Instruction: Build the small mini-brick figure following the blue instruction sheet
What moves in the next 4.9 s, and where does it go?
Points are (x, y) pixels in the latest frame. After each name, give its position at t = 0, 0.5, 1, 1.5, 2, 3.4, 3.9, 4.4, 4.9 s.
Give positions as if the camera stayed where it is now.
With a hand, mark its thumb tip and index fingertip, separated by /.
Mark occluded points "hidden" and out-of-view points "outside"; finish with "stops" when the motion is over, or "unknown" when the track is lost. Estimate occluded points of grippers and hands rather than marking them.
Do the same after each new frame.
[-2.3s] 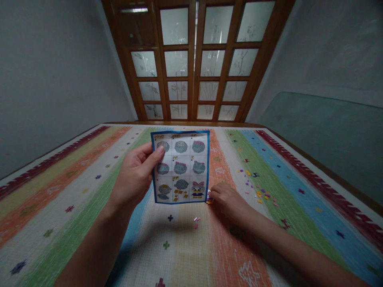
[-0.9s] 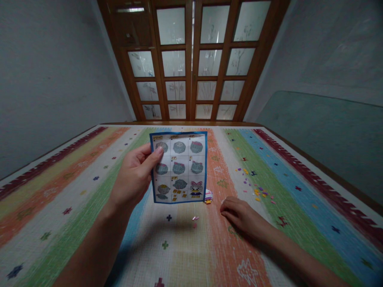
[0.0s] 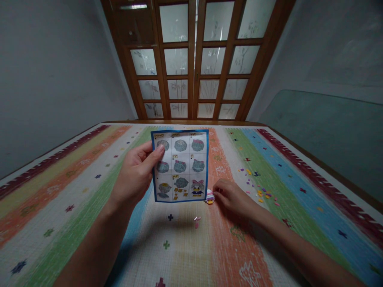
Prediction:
right hand: (215, 192)/(214, 196) (214, 192)/(213, 197) (216, 194)/(213, 197) (217, 188)/(214, 192) (227, 187)/(222, 189) (221, 192)/(218, 195) stops

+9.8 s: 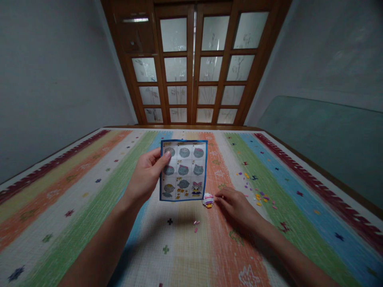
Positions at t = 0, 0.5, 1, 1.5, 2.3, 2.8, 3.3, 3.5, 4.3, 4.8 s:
small pink mini brick: (198, 222) (198, 222) (198, 222) hidden hidden hidden hidden (205, 204) (205, 197) (205, 197)
right hand: (217, 198)/(215, 201) (217, 198)/(215, 201) (217, 198)/(215, 201) (205, 222)/(199, 222) (202, 226)/(199, 229) (203, 222)/(202, 227) (204, 221)/(200, 226) (210, 206)/(207, 209) (207, 196)/(205, 198) (208, 197)/(205, 199)

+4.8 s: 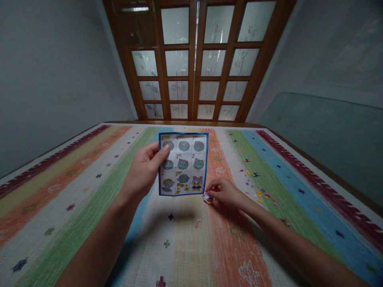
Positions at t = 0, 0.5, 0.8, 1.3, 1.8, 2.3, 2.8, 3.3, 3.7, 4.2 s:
blue-bordered instruction sheet: (183, 164) (183, 164) (181, 166) (178, 197) stops
left hand: (174, 147)/(177, 151) (174, 147)/(178, 151) (174, 149)/(176, 152) (175, 181)/(176, 175) (203, 193)/(205, 195) (202, 196)/(206, 198) (203, 196)/(205, 201) (197, 191)/(202, 189) (194, 191)/(198, 191) (196, 193)/(198, 194)
right hand: (209, 193)/(205, 195) (207, 194)/(205, 196) (206, 194)/(205, 195) (205, 195)/(204, 195) (206, 194)/(205, 196) (208, 195)/(205, 196) (210, 195)/(208, 198) (214, 192)/(211, 195) (200, 227)/(193, 225) (202, 225)/(200, 230)

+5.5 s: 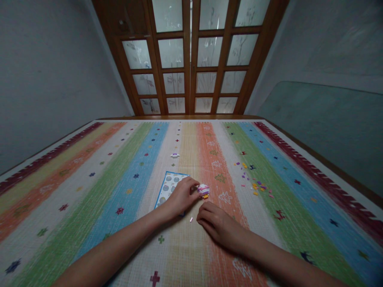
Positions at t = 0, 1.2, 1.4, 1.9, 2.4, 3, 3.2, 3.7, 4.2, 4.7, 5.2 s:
right hand: (199, 220)/(198, 227) (206, 187)/(203, 190) (206, 188)/(202, 191) (204, 188)/(204, 189) (206, 189)/(205, 190) (207, 190)/(202, 193) (207, 190)/(202, 193) (205, 190)/(202, 194) (214, 195)/(209, 196) (193, 218)/(190, 225) (209, 219)/(205, 221)

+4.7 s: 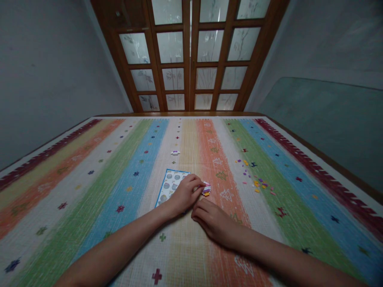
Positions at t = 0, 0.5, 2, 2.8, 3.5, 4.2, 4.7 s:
left hand: (203, 187)/(207, 189) (204, 187)/(207, 189) (205, 190)/(206, 190) (204, 189)/(206, 190) (203, 189)/(210, 186) (205, 191)/(209, 188) (187, 175)/(189, 174)
right hand: (194, 216)/(191, 222) (210, 217)/(206, 218) (210, 185)/(206, 188) (211, 186)/(206, 191) (210, 189)/(206, 188) (210, 188)/(206, 185) (208, 194)/(202, 185)

